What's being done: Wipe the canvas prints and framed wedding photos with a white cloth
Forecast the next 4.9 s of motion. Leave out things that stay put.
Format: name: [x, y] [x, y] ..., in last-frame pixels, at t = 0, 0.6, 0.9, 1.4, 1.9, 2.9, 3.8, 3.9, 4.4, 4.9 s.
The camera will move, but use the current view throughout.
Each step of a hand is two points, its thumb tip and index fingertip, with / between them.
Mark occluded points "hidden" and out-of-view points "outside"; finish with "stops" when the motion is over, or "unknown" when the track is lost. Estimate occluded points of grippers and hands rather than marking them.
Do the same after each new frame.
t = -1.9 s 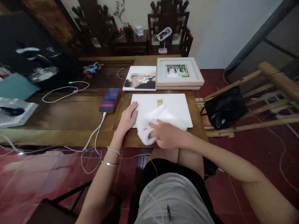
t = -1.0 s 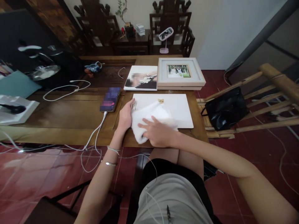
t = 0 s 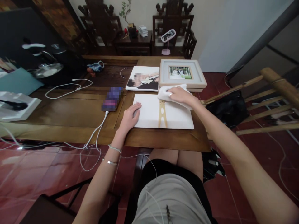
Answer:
white cloth: [175, 93] [190, 120] [182, 94] [189, 118] [184, 103] [187, 121] [178, 127] [179, 128] [175, 95] [162, 92]
right hand: [172, 96]/[168, 97] [193, 133]/[183, 135] [183, 100]/[177, 102] [188, 131]/[178, 132] [184, 113]/[177, 114] [189, 133]/[179, 133] [174, 143]/[163, 141] [175, 142]/[164, 141] [168, 98]/[163, 99] [159, 94]/[156, 96]

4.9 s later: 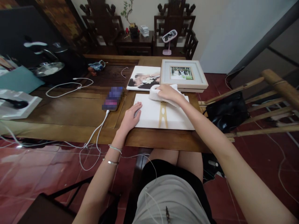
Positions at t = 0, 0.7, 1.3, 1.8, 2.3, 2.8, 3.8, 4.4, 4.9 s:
white cloth: [164, 93] [159, 93] [162, 120] [161, 103] [159, 102] [159, 113] [163, 106] [147, 93] [187, 98]
right hand: [161, 94]/[157, 96] [154, 95]/[151, 98] [154, 131]/[149, 131] [156, 110]/[150, 110] [153, 111]/[148, 110] [155, 122]/[149, 123] [160, 117]/[153, 118] [141, 97]/[138, 99] [191, 106]/[184, 108]

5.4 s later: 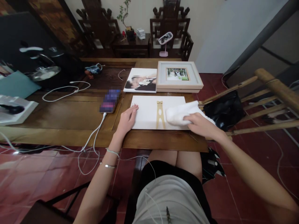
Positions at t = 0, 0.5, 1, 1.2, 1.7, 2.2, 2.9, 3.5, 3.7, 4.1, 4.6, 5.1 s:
white cloth: [186, 114] [182, 96] [191, 129] [184, 109] [184, 110] [187, 124] [177, 127] [169, 94] [169, 97] [168, 132] [161, 96] [159, 122]
right hand: [190, 125]/[185, 128] [184, 100]/[183, 102] [193, 142]/[184, 145] [185, 118]/[180, 121] [184, 122]/[176, 123] [190, 127]/[185, 131] [177, 145]/[166, 146] [166, 98]/[161, 100] [163, 104]/[157, 104] [166, 148]/[157, 147] [157, 102]/[150, 102] [149, 137]/[147, 135]

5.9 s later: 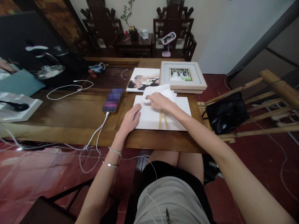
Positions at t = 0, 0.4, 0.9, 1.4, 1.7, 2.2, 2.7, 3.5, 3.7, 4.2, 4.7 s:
white cloth: [158, 95] [160, 126] [160, 101] [149, 122] [163, 113] [142, 96] [181, 96] [183, 99] [181, 95] [191, 129] [180, 98]
left hand: [141, 113]/[143, 107] [140, 112]/[143, 107] [140, 111]/[144, 107] [121, 105]/[132, 98] [139, 110]/[144, 107] [140, 111]/[143, 114] [140, 111]/[144, 109] [140, 110]/[144, 109] [140, 110]/[144, 109] [140, 110]/[144, 110] [141, 113]/[144, 109]
right hand: [153, 102]/[148, 102] [150, 143]/[147, 140] [154, 109]/[148, 107] [139, 140]/[139, 139] [162, 126]/[157, 129] [139, 104]/[133, 106] [183, 105]/[175, 105] [186, 105]/[181, 107] [182, 97]/[177, 99] [194, 144]/[182, 147] [178, 105]/[170, 105]

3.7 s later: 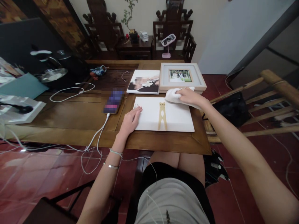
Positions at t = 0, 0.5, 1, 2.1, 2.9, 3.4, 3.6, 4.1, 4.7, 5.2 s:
white cloth: [180, 96] [190, 130] [179, 99] [173, 98] [169, 119] [165, 106] [164, 125] [161, 101] [159, 128] [153, 104]
left hand: [140, 112]/[144, 111] [140, 112]/[144, 111] [141, 114]/[144, 110] [140, 114]/[142, 107] [140, 114]/[142, 106] [139, 114]/[142, 106] [139, 114]/[142, 106] [139, 114]/[143, 106] [139, 114]/[142, 106] [132, 108]/[136, 102]
right hand: [182, 98]/[177, 100] [194, 145]/[182, 148] [178, 106]/[170, 106] [172, 106]/[163, 106] [166, 128]/[158, 129] [156, 118]/[152, 116] [156, 140]/[151, 138] [156, 110]/[148, 107] [151, 143]/[147, 143] [142, 116]/[140, 113]

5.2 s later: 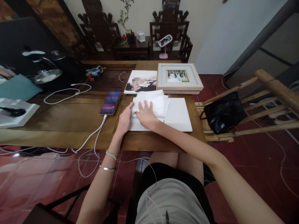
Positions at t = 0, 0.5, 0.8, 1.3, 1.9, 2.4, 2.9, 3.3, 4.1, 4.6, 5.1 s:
white cloth: [151, 105] [162, 117] [149, 98] [155, 96] [187, 124] [179, 99] [185, 125] [168, 100] [193, 118] [178, 111] [191, 131]
large wedding print with white back and gold stand: [161, 114] [161, 114] [161, 114] [161, 114] [161, 114] [161, 114] [161, 114] [161, 114] [161, 114] [154, 114] [170, 106]
left hand: [130, 109]/[134, 103] [137, 112]/[140, 106] [139, 113]/[142, 109] [139, 115]/[142, 109] [139, 115]/[142, 109] [139, 115]/[141, 109] [139, 115]/[142, 109] [138, 113]/[141, 109] [129, 106]/[131, 105] [99, 107]/[117, 82] [138, 133]/[126, 127]
right hand: [140, 117]/[138, 114] [156, 127]/[151, 129] [143, 103]/[141, 103] [152, 96]/[149, 97] [191, 135]/[184, 137] [182, 104]/[177, 106] [192, 134]/[184, 138] [162, 106]/[155, 104] [193, 133]/[184, 131] [175, 131]/[170, 131] [184, 101]/[185, 99]

